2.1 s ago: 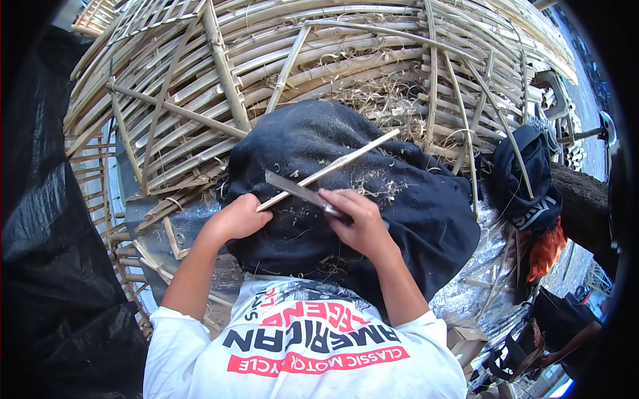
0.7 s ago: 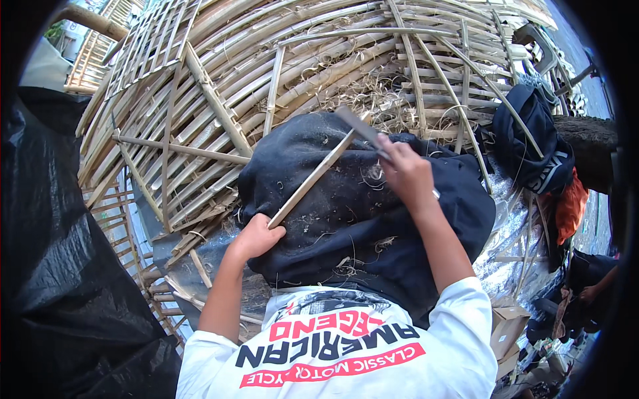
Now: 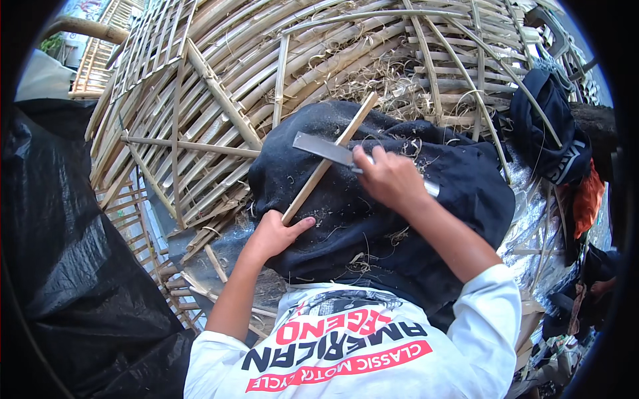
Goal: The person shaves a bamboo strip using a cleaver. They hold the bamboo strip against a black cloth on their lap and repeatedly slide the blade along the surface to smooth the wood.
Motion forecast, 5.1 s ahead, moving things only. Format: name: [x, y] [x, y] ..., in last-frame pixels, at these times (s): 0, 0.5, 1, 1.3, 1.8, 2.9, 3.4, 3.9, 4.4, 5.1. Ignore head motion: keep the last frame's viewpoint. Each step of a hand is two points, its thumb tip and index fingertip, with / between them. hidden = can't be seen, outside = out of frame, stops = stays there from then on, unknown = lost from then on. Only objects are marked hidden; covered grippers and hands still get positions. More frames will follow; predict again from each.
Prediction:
metal-handled cleaver: [355, 161] [423, 120] [402, 127] [400, 134] [382, 161] [388, 165] [383, 170] [392, 162] [385, 166] [390, 167]
left hand: [313, 221]/[290, 233] [315, 220]/[295, 227] [312, 221]/[295, 217] [310, 225]/[297, 212] [310, 221]/[297, 216] [309, 220]/[291, 228] [310, 220]/[289, 228] [309, 222]/[287, 224] [310, 220]/[285, 221] [308, 222]/[288, 219]
right hand: [365, 165]/[366, 144] [419, 128]/[428, 129] [400, 129]/[400, 143] [395, 141]/[393, 152] [381, 158]/[381, 172] [387, 160]/[384, 172] [379, 168]/[379, 179] [382, 169]/[377, 179] [376, 176]/[376, 185] [380, 172]/[386, 176]

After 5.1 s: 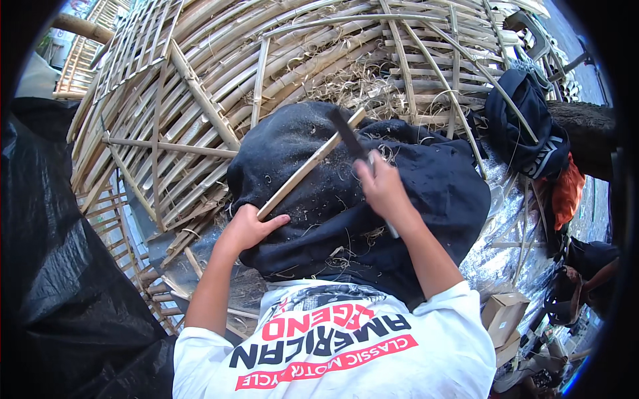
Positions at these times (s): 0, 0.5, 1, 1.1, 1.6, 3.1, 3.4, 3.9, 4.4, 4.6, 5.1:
pale bamboo strip: [307, 169] [306, 165] [308, 166] [308, 167] [313, 167] [308, 171] [306, 167] [295, 177] [293, 188] [300, 183] [300, 181]
metal-handled cleaver: [364, 164] [358, 163] [351, 167] [357, 167] [394, 124] [376, 138] [377, 160] [381, 165] [369, 174] [362, 182] [352, 185]
left hand: [286, 220]/[266, 218] [287, 220]/[269, 219] [290, 218]/[266, 227] [290, 218]/[265, 228] [287, 220]/[267, 222] [289, 216]/[257, 222] [285, 215]/[263, 218] [277, 227]/[250, 235] [278, 228]/[247, 233] stops
right hand: [355, 168]/[360, 173] [354, 173]/[363, 162] [342, 184]/[357, 157] [346, 184]/[362, 161] [369, 133]/[392, 138] [365, 140]/[386, 148] [366, 163]/[377, 170] [373, 158]/[367, 169] [365, 167]/[362, 186] [352, 179]/[353, 198] [344, 182]/[344, 196]

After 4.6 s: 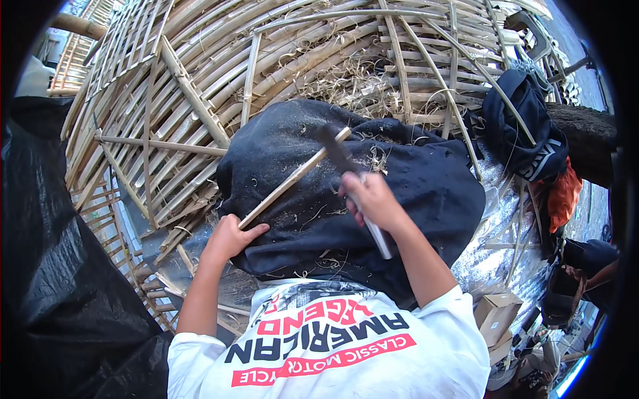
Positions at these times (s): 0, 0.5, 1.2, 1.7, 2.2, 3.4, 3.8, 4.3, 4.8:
metal-handled cleaver: [352, 184] [341, 187] [456, 188] [328, 194] [421, 163] [372, 156] [339, 184] [376, 163] [374, 160]
right hand: [342, 180]/[343, 200] [333, 184]/[334, 197] [417, 184]/[427, 180] [326, 205]/[333, 194] [397, 159]/[403, 159] [369, 150]/[362, 160] [339, 179]/[336, 181] [371, 157]/[364, 163] [369, 154]/[362, 160]

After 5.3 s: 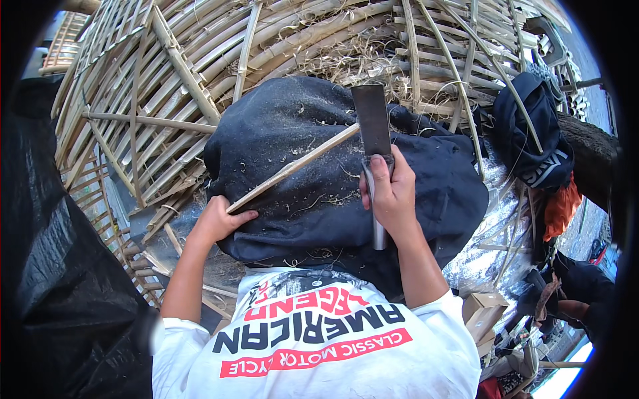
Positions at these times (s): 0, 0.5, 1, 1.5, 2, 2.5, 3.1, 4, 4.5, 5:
pale bamboo strip: [289, 170] [288, 170] [288, 171] [288, 167] [287, 170] [291, 170] [282, 183] stops
metal-handled cleaver: [377, 161] [379, 163] [382, 166] [386, 175] [366, 182] [385, 174] [338, 188] [377, 158] [345, 179] [345, 186]
left hand: [258, 216]/[230, 212] [255, 217]/[230, 206] [252, 216]/[232, 204] [254, 216]/[234, 206] [257, 214]/[232, 208] [262, 215]/[229, 220] [263, 217]/[229, 223] [257, 215]/[231, 229] stops
right hand: [374, 154]/[366, 157] [378, 155]/[364, 155] [380, 160]/[367, 159] [387, 166]/[375, 162] [369, 176]/[362, 177] [382, 169]/[378, 171] [340, 183]/[348, 180] [365, 159]/[371, 161] [342, 176]/[352, 177] [330, 187]/[341, 182]

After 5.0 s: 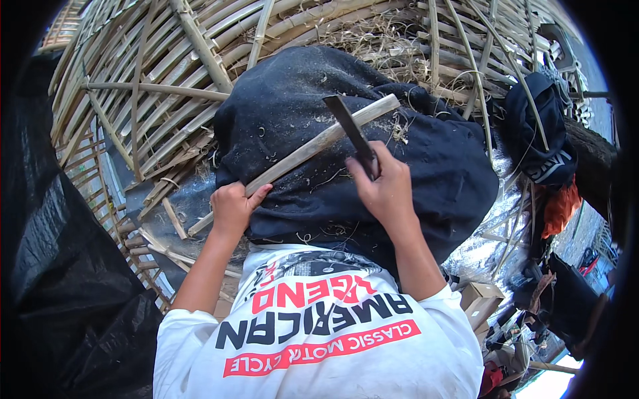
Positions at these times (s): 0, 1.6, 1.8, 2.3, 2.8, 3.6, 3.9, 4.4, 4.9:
pale bamboo strip: [295, 160] [285, 162] [287, 162] [281, 167] [286, 167] [291, 163] stops
metal-handled cleaver: [367, 160] [373, 154] [374, 155] [369, 157] [372, 163] [378, 151] [381, 144] [347, 171] [354, 164]
right hand: [352, 159]/[363, 155] [380, 141]/[381, 149] [370, 150]/[372, 156] [365, 154]/[370, 159] [368, 155]/[370, 162] [372, 146]/[377, 156] [374, 139]/[380, 148] [338, 170]/[351, 169] [346, 164]/[361, 162]

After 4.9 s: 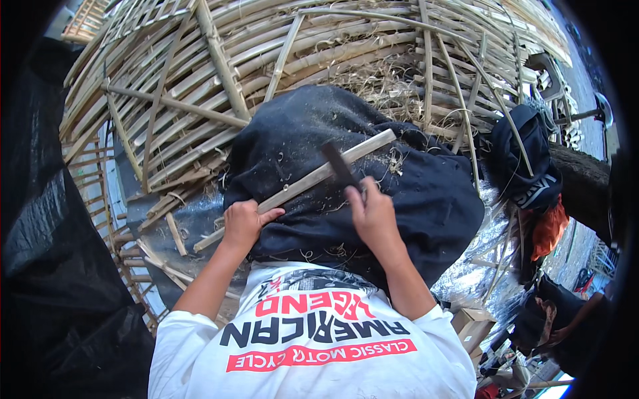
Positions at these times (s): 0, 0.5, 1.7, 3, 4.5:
pale bamboo strip: [296, 189] [292, 194] [321, 155] [322, 147] [317, 140]
metal-handled cleaver: [355, 192] [361, 190] [340, 180] [343, 164] [385, 120]
left hand: [285, 211]/[253, 216] [291, 212]/[259, 215] [288, 196]/[279, 219] [293, 195]/[284, 217] [293, 187]/[282, 211]
right hand: [349, 191]/[361, 190] [354, 185]/[361, 185] [343, 189]/[343, 174] [351, 172]/[354, 158] [380, 126]/[383, 123]

